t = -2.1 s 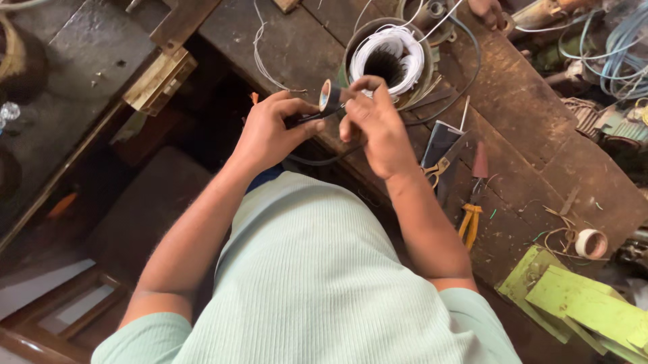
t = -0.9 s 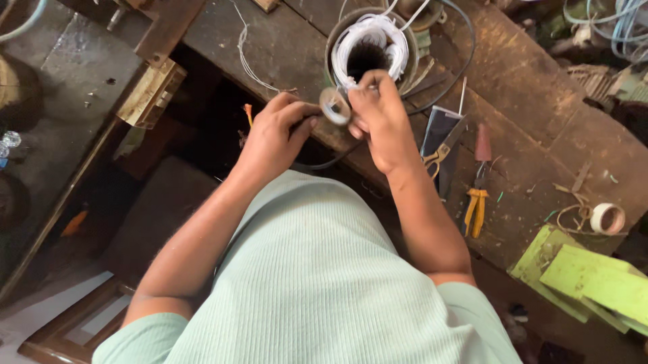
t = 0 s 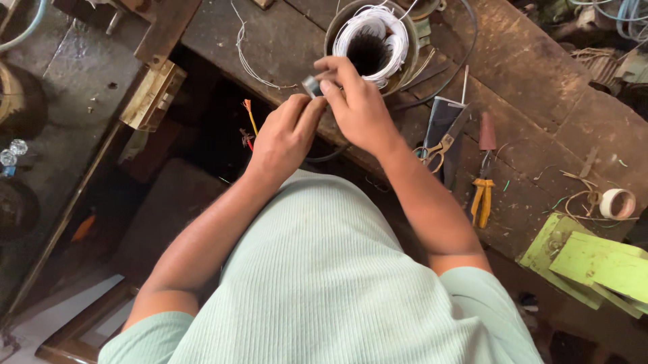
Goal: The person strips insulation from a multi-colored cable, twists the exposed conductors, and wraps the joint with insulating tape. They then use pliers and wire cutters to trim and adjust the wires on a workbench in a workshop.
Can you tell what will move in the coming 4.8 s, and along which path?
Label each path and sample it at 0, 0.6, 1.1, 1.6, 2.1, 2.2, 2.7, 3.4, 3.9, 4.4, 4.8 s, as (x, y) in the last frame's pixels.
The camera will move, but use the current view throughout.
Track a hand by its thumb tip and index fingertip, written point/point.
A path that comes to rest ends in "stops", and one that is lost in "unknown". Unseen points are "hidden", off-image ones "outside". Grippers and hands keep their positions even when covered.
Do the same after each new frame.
black insulating tape roll: (313, 86) hidden hidden hidden (449, 102) stops
green motor stator with white windings: (371, 47) (371, 47) (371, 47) (371, 47) (420, 67) (432, 84) (441, 106) (449, 103) (389, 46) stops
black cable with red, yellow and blue cores: (289, 154) (276, 134) (311, 138) (298, 148) (307, 146) (329, 175) (411, 247) (445, 251) (426, 209) (411, 184) (396, 178)
left hand: (315, 121)/(325, 98) (333, 83)/(325, 74) (348, 63)/(342, 81) (326, 104)/(325, 94) (359, 109)/(388, 82) (378, 123)/(389, 95) (419, 162)/(419, 130) (412, 152)/(437, 144) (391, 154)/(409, 149) (394, 181)/(410, 168) (367, 146)/(379, 139)
right hand: (329, 81)/(327, 62) (341, 100)/(336, 89) (389, 173)/(376, 186) (415, 93)/(423, 71) (347, 152)/(347, 134) (334, 163)/(333, 143) (411, 230)/(417, 228) (435, 248)/(450, 231) (416, 203)/(424, 201) (404, 186)/(412, 180) (385, 178)/(394, 174)

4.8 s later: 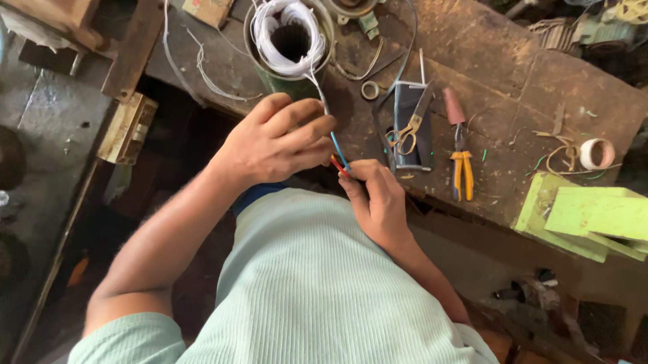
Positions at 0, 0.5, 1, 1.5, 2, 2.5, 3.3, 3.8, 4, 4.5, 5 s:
black cable with red, yellow and blue cores: (349, 175) (352, 167) (347, 161) (348, 173) (359, 173) (370, 175) (353, 175) (351, 175) (345, 172) stops
left hand: (316, 149)/(325, 140) (346, 164)/(340, 147) (337, 143)/(332, 143) (282, 88)/(289, 95) (323, 100)/(341, 83) (339, 149)/(355, 139) (329, 145)/(332, 127) (341, 160)/(336, 165) (338, 164)/(336, 163) (337, 162)/(341, 152) (335, 156)/(340, 155)
right hand: (343, 178)/(350, 173) (351, 174)/(359, 160) (346, 167)/(350, 155) (343, 179)/(351, 159) (355, 176)/(365, 167) (363, 175)/(368, 165) (349, 180)/(352, 156) (348, 176)/(352, 159) (347, 177)/(345, 153) (349, 175)/(348, 166) (349, 176)/(353, 171)

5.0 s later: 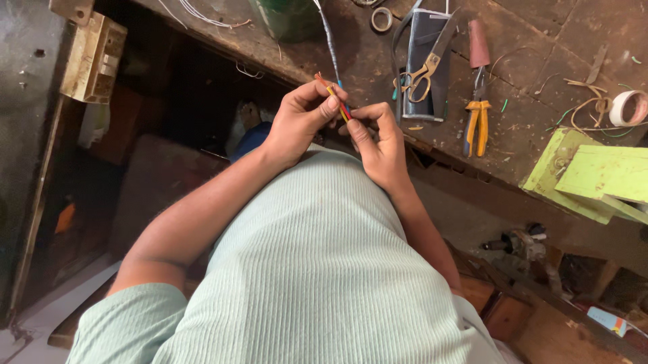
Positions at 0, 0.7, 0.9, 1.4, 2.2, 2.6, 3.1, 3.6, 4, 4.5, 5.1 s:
black cable with red, yellow and blue cores: (348, 119) (354, 121) (348, 124) (361, 155) (400, 176) (395, 191) (393, 194) (361, 176) (355, 139) (339, 109) (326, 104)
brass-handled scissors: (429, 66) (429, 66) (429, 66) (429, 66) (429, 66) (429, 66) (429, 66) (429, 66) (436, 74) (443, 85) (382, 123)
left hand: (337, 100)/(343, 99) (270, 20)/(278, 32) (330, 90)/(333, 65) (346, 105)/(345, 93) (374, 146)/(384, 133) (366, 140)/(371, 125) (368, 185)/(368, 165) (362, 184)/(366, 166) (361, 151)/(368, 138) (364, 105)/(361, 94) (347, 110)/(349, 95)
right hand: (352, 124)/(356, 118) (356, 123)/(358, 116) (352, 127)/(355, 119) (354, 158)/(363, 139) (395, 171)/(414, 159) (398, 183)/(405, 182) (399, 183)/(403, 186) (389, 179)/(383, 178) (390, 92)/(404, 83) (410, 108)/(408, 102) (349, 172)/(381, 137)

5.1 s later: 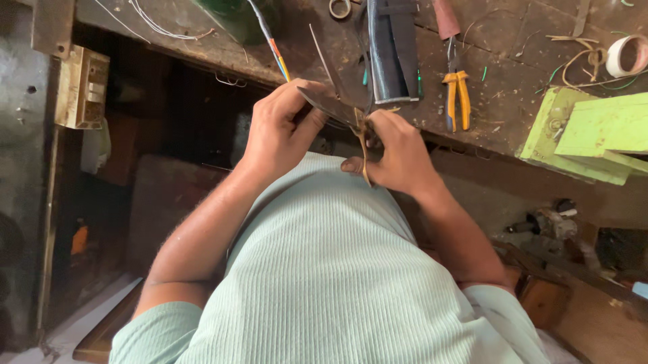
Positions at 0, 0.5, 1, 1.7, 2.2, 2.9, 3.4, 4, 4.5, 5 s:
black cable with red, yellow and blue cores: (304, 106) (318, 120) (327, 123) (299, 114) (280, 131) (267, 122) (264, 138) (298, 127) (296, 134) (296, 132)
brass-handled scissors: (354, 116) (371, 127) (381, 128) (429, 76) (420, 92) stops
left hand: (325, 108)/(325, 94) (333, 119)/(335, 108) (344, 117)/(338, 111) (321, 104)/(314, 94) (287, 88)/(284, 83) (332, 81)/(338, 72) (329, 82)/(336, 72) (327, 92)/(324, 80) (317, 85)/(313, 86) (318, 89)/(323, 87)
right hand: (340, 170)/(368, 131) (372, 149)/(391, 144) (377, 145)/(395, 149) (421, 95)/(438, 80) (320, 120)/(322, 88) (347, 101)/(340, 74) (348, 106)/(341, 77) (336, 110)/(332, 82) (334, 114)/(334, 93) (340, 108)/(339, 106)

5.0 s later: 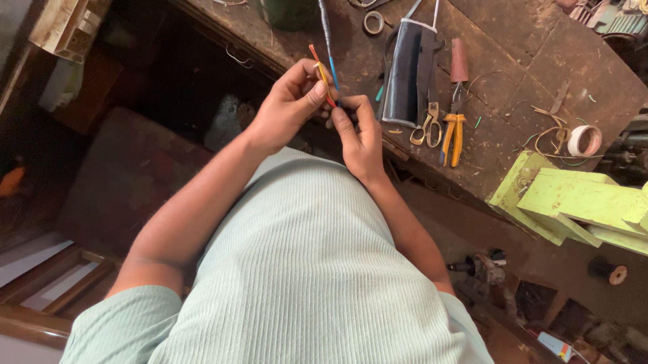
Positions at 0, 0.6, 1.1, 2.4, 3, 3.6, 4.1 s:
green motor stator with white windings: (290, 12) (290, 12) (290, 12) (290, 12) (290, 12) (290, 12) outside
black cable with red, yellow and blue cores: (337, 105) (337, 95) (327, 95) (284, 102) (225, 29) stops
long white lead wire: outside outside outside outside outside outside (369, 144)
left hand: (323, 84)/(327, 84) (341, 92)/(333, 81) (331, 72)/(328, 71) (258, 44)/(254, 31) outside outside (364, 10)/outside
right hand: (337, 110)/(336, 107) (342, 99)/(335, 109) (346, 97)/(341, 106) (364, 124)/(367, 112) (378, 109)/(374, 98) (350, 60)/(372, 25) (398, 41)/(387, 36)

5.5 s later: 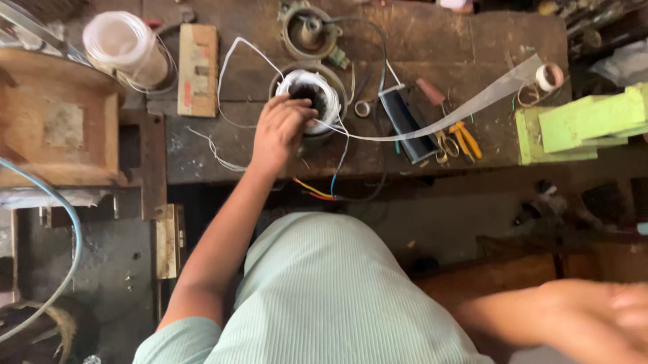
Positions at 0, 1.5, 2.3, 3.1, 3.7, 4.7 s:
green motor stator with white windings: (309, 101) (294, 92) (264, 98) (246, 107) (257, 117) hidden
black cable with red, yellow and blue cores: (337, 198) (391, 182) (361, 150) (344, 158) (345, 161) (350, 178)
long white lead wire: (425, 131) (425, 131) (425, 131) (425, 131) (386, 181) (382, 190)
left hand: (310, 120)/(313, 114) (322, 128)/(331, 115) (253, 129)/(259, 115) (278, 130)/(279, 128) (283, 133)/(307, 117) (295, 137)/(308, 122)

